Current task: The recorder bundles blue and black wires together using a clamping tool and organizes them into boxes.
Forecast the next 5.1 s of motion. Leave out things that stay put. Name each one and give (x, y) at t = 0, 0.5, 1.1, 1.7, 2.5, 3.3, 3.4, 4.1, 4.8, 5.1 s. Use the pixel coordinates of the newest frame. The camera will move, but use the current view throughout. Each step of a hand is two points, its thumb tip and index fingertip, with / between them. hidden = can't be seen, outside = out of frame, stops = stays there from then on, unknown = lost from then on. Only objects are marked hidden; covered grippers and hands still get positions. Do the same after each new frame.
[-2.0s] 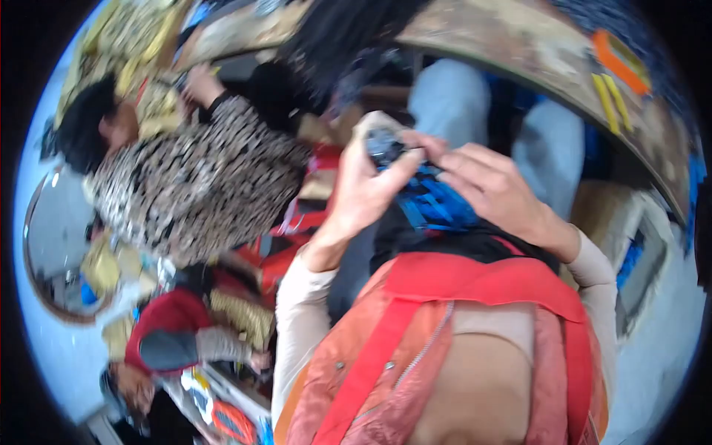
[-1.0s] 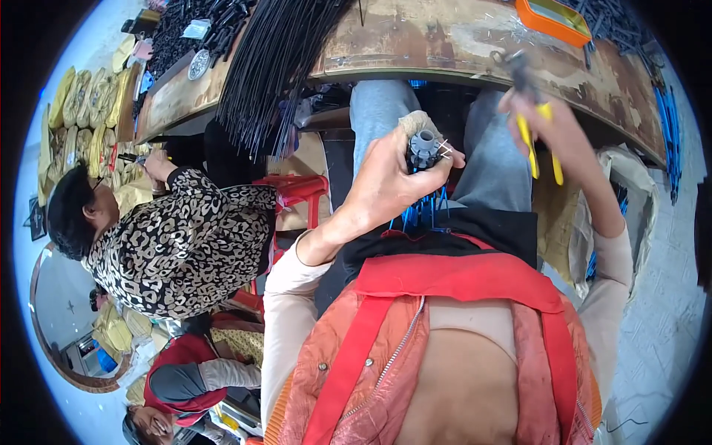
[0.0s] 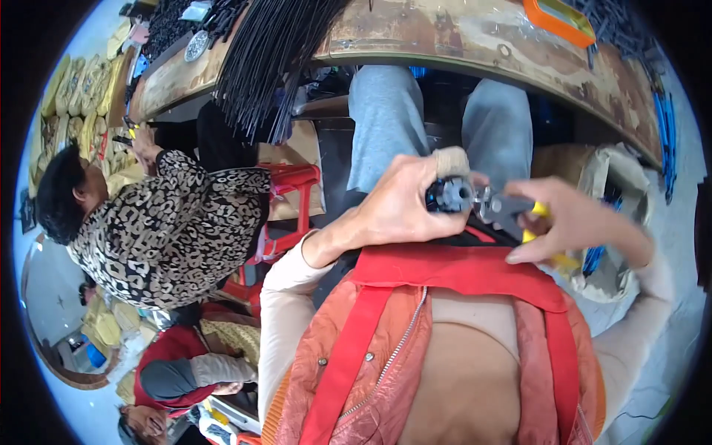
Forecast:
yellow-handled pliers: (525, 216) (535, 213) (533, 208) (514, 179) (501, 168) (522, 194) (520, 195) (497, 147) (472, 159) (467, 141)
blue umbrella rib assembly with grey hub: (447, 198) (471, 202) (479, 183) (442, 170) (423, 169) (426, 179) (423, 177) (401, 160) stops
left hand: (457, 212)/(464, 194) (480, 210)/(492, 183) (503, 222)/(519, 174) (480, 197)/(488, 153) (466, 184)/(465, 149) (462, 199)/(478, 152) (463, 196)/(475, 153) (436, 155)/(430, 118) (444, 171)/(434, 142) (445, 171)/(441, 130)
right hand: (515, 263)/(516, 223) (542, 255)/(533, 207) (547, 231)/(538, 188) (521, 242)/(501, 221) (481, 200)/(486, 214) (495, 211)/(505, 237) (497, 210)/(505, 227) (495, 174)/(487, 168) (479, 182)/(470, 157) (482, 185)/(470, 142)

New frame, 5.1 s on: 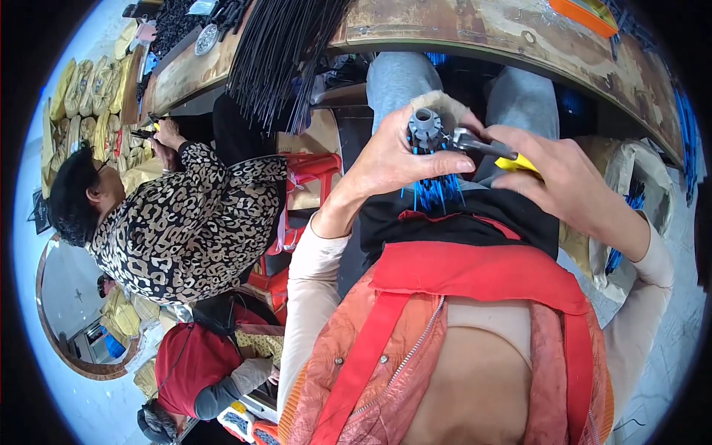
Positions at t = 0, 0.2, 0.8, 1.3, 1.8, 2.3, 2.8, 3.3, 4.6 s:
yellow-handled pliers: (501, 155) (505, 183) (516, 152) (498, 98) (495, 120) (508, 139) (510, 123) (557, 27) (571, 34)
blue umbrella rib assembly with grey hub: (428, 158) (429, 167) (440, 147) (428, 121) (427, 125) (433, 136) (437, 132) (359, 85) (471, 173)
left hand: (472, 170)/(467, 128) (468, 193)/(476, 134) (481, 164)/(484, 130) (466, 128)/(464, 91) (465, 129)/(461, 97) (474, 144)/(459, 118) (478, 134)/(457, 118) (253, 32)/(282, 30) (460, 168)/(466, 153)
right hand: (508, 184)/(496, 140) (509, 224)/(506, 180) (524, 186)/(524, 144) (529, 136)/(521, 97) (510, 144)/(512, 124) (508, 147)/(516, 166) (508, 145)/(536, 155) (550, 43)/(556, 23) (477, 189)/(472, 127)

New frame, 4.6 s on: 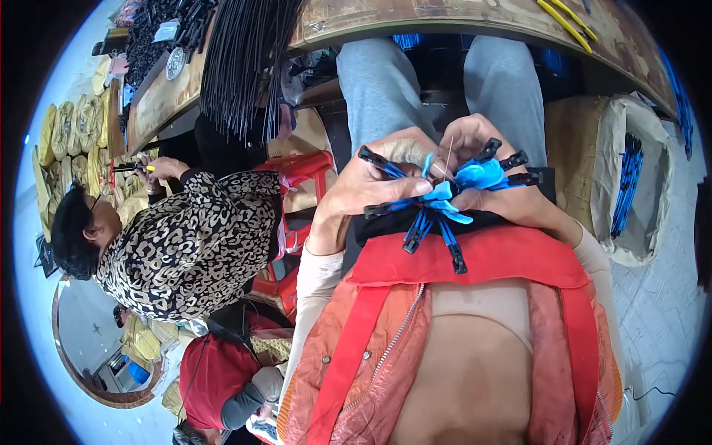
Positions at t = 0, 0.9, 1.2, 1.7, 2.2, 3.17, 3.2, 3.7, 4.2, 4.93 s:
blue umbrella rib assembly with grey hub: (445, 195) (443, 199) (453, 174) (469, 152) (434, 157) (456, 173) (452, 172) (454, 196) (449, 197) (434, 179)
grey plastic umbrella runner: hidden hidden hidden hidden hidden (454, 141) (452, 145) (457, 180) (454, 187) (433, 168)
left hand: (433, 190)/(439, 171) (424, 169)/(430, 182) (408, 201)/(416, 164) (461, 158)/(467, 143) (420, 169)/(427, 157) (450, 189)/(448, 166) (448, 190)/(444, 167) (445, 210)/(445, 181) (442, 206)/(438, 169) (433, 188)/(426, 163)
right hand: (451, 213)/(445, 143) (467, 199)/(456, 192) (470, 170)/(463, 167) (492, 168)/(481, 137) unknown

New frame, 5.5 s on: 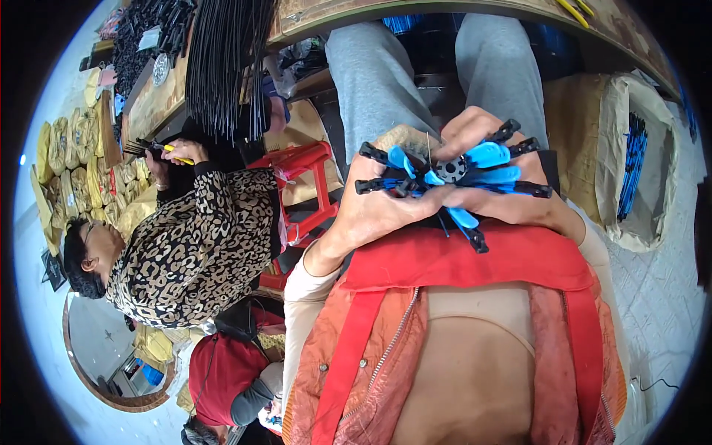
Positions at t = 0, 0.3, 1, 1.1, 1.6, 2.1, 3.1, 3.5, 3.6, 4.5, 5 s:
yellow-handled pliers: (572, 8) (572, 8) (572, 8) (572, 8) (572, 8) (572, 8) (572, 8) (572, 8) (572, 8) (559, 31) (497, 158)
blue umbrella rib assembly with grey hub: (447, 181) (447, 190) (457, 181) (462, 183) (449, 199) (458, 111) (460, 149) (454, 150) (458, 148) (434, 108) (441, 157)
grey plastic umbrella runner: (451, 169) (448, 180) (460, 168) (465, 172) (449, 188) (452, 168) (458, 139) (449, 140) (454, 140) (429, 109) (430, 150)
left hand: (449, 201)/(436, 159) (384, 194)/(414, 160) (438, 181)/(437, 156) (440, 184)/(439, 156) (431, 198)/(429, 171) (381, 110)/(376, 92) (467, 167)/(460, 131) (463, 153)/(454, 130) (467, 152)/(459, 129) (453, 116)/(441, 101) (471, 178)/(464, 140)
right hand: (457, 187)/(450, 165) (454, 205)/(451, 175) (464, 194)/(461, 159) (469, 198)/(464, 164) (455, 211)/(442, 172) (465, 115)/(466, 95) (475, 163)/(469, 144) (461, 157)/(455, 150) (463, 153)/(458, 147) (548, 45)/(534, 47) (512, 167)/(494, 145)

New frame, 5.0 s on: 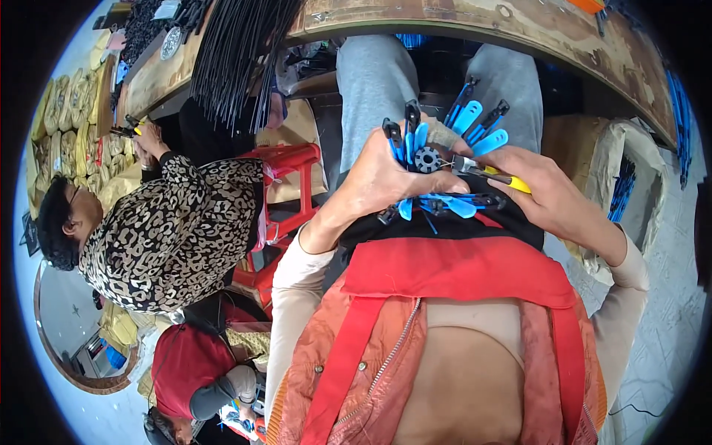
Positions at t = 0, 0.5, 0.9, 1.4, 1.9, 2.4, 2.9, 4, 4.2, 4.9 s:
yellow-handled pliers: (489, 175) (477, 166) (474, 162) (488, 152) (468, 126) (465, 178) (489, 150) (533, 12) stops
blue umbrella rib assembly with grey hub: (436, 167) (426, 161) (425, 165) (428, 139) (403, 117) (399, 149) (413, 133) hidden hidden hidden
grey plastic umbrella runner: (427, 159) (422, 151) (422, 157) (424, 133) (404, 116) (407, 142) (420, 128) hidden hidden hidden
left hand: (463, 190)/(460, 154) (459, 182)/(453, 144) (457, 189)/(455, 145) (457, 165)/(455, 122) (435, 143)/(434, 117) (432, 173)/(437, 139) (425, 156)/(433, 127) (553, 55)/(553, 46) (579, 98)/(581, 92) (583, 183)/(588, 185)
right hand: (502, 185)/(487, 162) (490, 173)/(476, 138) (494, 165)/(484, 131) (497, 171)/(504, 131) (489, 157)/(490, 133) (484, 169)/(486, 206) (484, 161)/(501, 167) unknown

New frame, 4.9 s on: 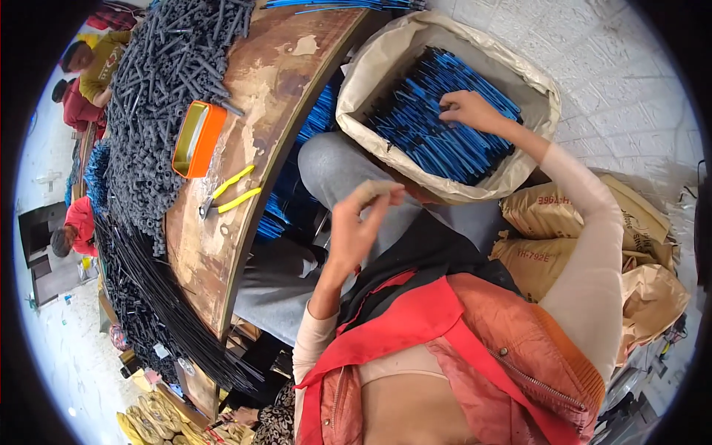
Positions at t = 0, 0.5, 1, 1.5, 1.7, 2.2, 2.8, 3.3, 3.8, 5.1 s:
bunch of loose blue umbrella ribs: hidden (354, 128) (316, 179) (313, 208) (324, 176) (354, 143) (350, 165) (325, 168) (356, 142) (317, 176)
left hand: (390, 198)/(398, 186) (374, 142)/(358, 135) (283, 181)/(281, 164) (305, 208)/(312, 198) (300, 150)/(309, 139) (331, 93)/(358, 80) (320, 131)/(332, 135) (328, 143)/(338, 133) (383, 116)/(365, 106) (315, 170)/(312, 158)
right hand: (445, 116)/(445, 109) (401, 163)/(405, 143) (393, 100)/(395, 111) (434, 134)/(434, 126) (459, 112)/(460, 106) (398, 107)/(399, 96) (406, 95)/(407, 106) (460, 100)/(463, 97) (379, 127)/(389, 120) (476, 100)/(474, 93)

